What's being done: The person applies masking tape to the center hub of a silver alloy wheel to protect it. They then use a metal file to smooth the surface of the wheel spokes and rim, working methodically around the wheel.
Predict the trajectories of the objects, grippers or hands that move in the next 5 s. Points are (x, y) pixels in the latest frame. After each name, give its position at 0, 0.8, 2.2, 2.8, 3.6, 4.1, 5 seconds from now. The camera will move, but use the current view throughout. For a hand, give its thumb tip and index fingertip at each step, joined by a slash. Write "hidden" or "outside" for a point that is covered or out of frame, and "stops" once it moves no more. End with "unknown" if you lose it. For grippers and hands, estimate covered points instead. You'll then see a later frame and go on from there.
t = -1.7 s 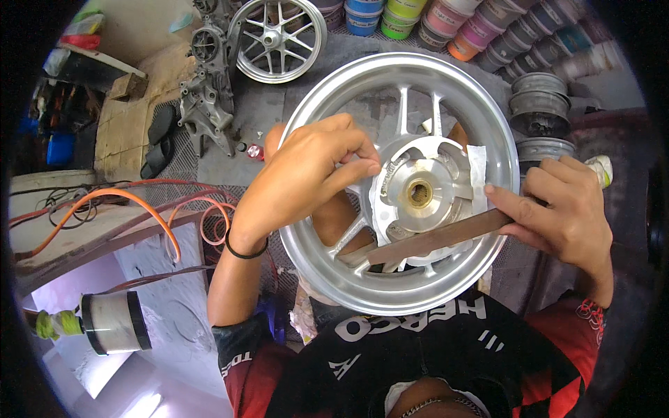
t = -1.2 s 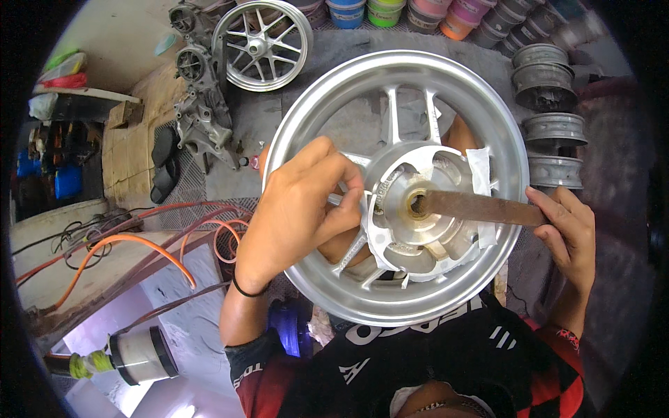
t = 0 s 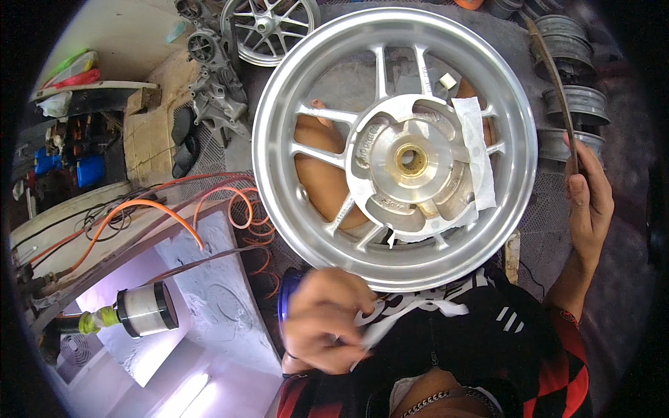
large silver alloy wheel: (395, 150) (388, 142) (373, 141) (370, 139) (386, 128) (393, 118) (391, 124)
flat metal file: (559, 104) (493, 198) (455, 211) (416, 186) (554, 84) (511, 130) (423, 207)
torn strip of white masking tape: (402, 312) (228, 228) (240, 161) (245, 168) (280, 174) (307, 179) (234, 152)
left hand: (370, 354)/(358, 337) (219, 226)/(211, 222) (269, 144)/(248, 162) (274, 149)/(253, 168) (322, 187)/(316, 154) (331, 165)/(321, 167) (251, 132)/(258, 145)
right hand: (570, 176)/(572, 136) (535, 181)/(544, 144) (492, 268)/(480, 221) (469, 256)/(447, 205) (566, 113)/(542, 65) unknown

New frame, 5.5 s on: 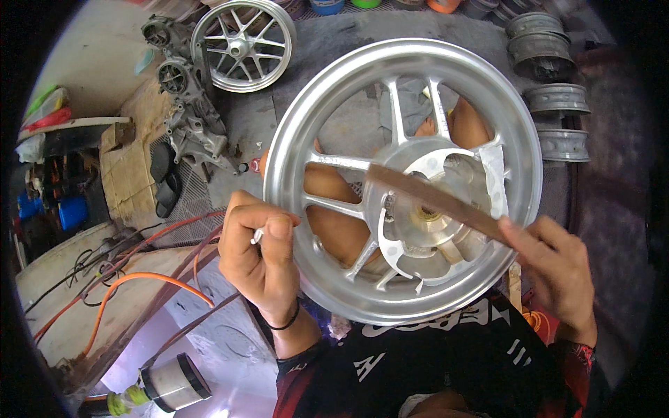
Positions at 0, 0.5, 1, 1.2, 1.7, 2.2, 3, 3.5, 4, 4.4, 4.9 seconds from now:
large silver alloy wheel: (402, 182) (403, 180) (404, 190) (404, 189) (412, 197) (405, 185) (399, 182) (400, 184) (405, 184) (414, 187) (413, 188)
flat metal file: (450, 207) (428, 215) (427, 206) (450, 191) (502, 157) (541, 128) (519, 173) (536, 177) (524, 197) stops
torn strip of white masking tape: (256, 236) (250, 240) (249, 256) (242, 278) hidden hidden hidden hidden (213, 284) hidden hidden
left hand: (278, 214)/(281, 222) (274, 216)/(276, 223) (189, 249)/(233, 230) (199, 277)/(237, 265) (340, 310)/(333, 275) (289, 294)/(306, 291) (261, 255)/(264, 237) (215, 274)/(237, 276) (218, 285)/(204, 262) (244, 314)/(274, 297) (263, 302)/(287, 286)
right hand: (517, 261)/(497, 224) (520, 250)/(483, 215) (518, 220)/(490, 182) (560, 104)/(548, 96) (480, 42)/(467, 55) (567, 148)/(576, 130) (547, 188)/(567, 164) (555, 199)/(571, 177) (549, 215)/(563, 193) (550, 215)/(564, 190) (553, 213)/(565, 188)

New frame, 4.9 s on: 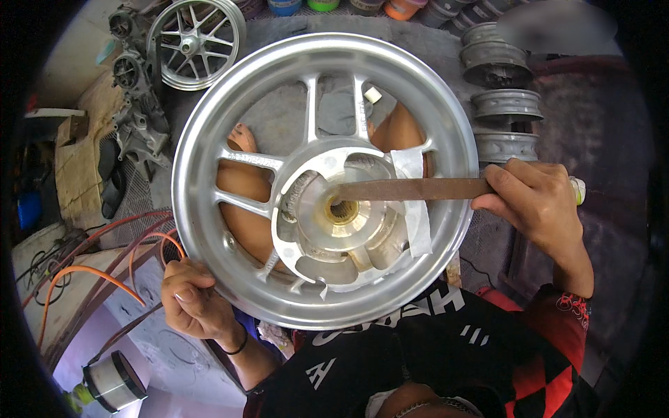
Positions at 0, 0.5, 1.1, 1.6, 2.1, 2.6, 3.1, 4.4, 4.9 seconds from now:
large silver alloy wheel: (325, 182) (325, 180) (324, 182) (335, 192) (343, 188) (342, 188) (346, 194) (322, 200) (319, 196)
flat metal file: (452, 189) (452, 160) (476, 160) (499, 145) (482, 157) (480, 157) (493, 189) (446, 204) (466, 201)
left hand: (174, 295)/(201, 281) (175, 294)/(203, 283) (185, 279)/(208, 277) (355, 224)/(343, 212) (383, 183)/(367, 181) (376, 183)/(361, 185) (236, 215)/(222, 215) (168, 246)/(176, 247) (176, 242)/(174, 224)
right hand: (485, 206)/(498, 178) (487, 178)/(500, 143) (504, 174)/(521, 135) (531, 160)/(546, 127) (504, 171)/(518, 149) (502, 170)/(514, 149) (512, 195)/(526, 166) (476, 210)/(490, 176) (485, 218)/(500, 184)

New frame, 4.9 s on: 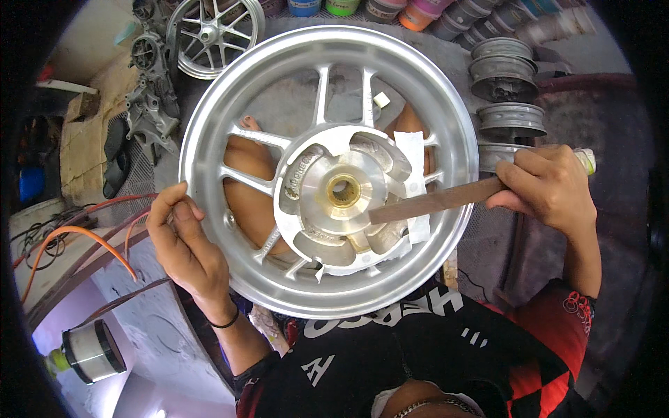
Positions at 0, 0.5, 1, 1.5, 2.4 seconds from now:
flat metal file: (470, 193) (439, 228) (474, 224) (455, 236) (463, 203)
left hand: (180, 204)/(181, 186) (189, 209)/(193, 194) (178, 201)/(180, 172) (182, 190)/(181, 159) (253, 221)/(254, 202)
right hand: (489, 211)/(503, 178) (469, 241)/(489, 219) (491, 245)/(510, 227) (483, 253)/(499, 231) (492, 218)/(510, 189)

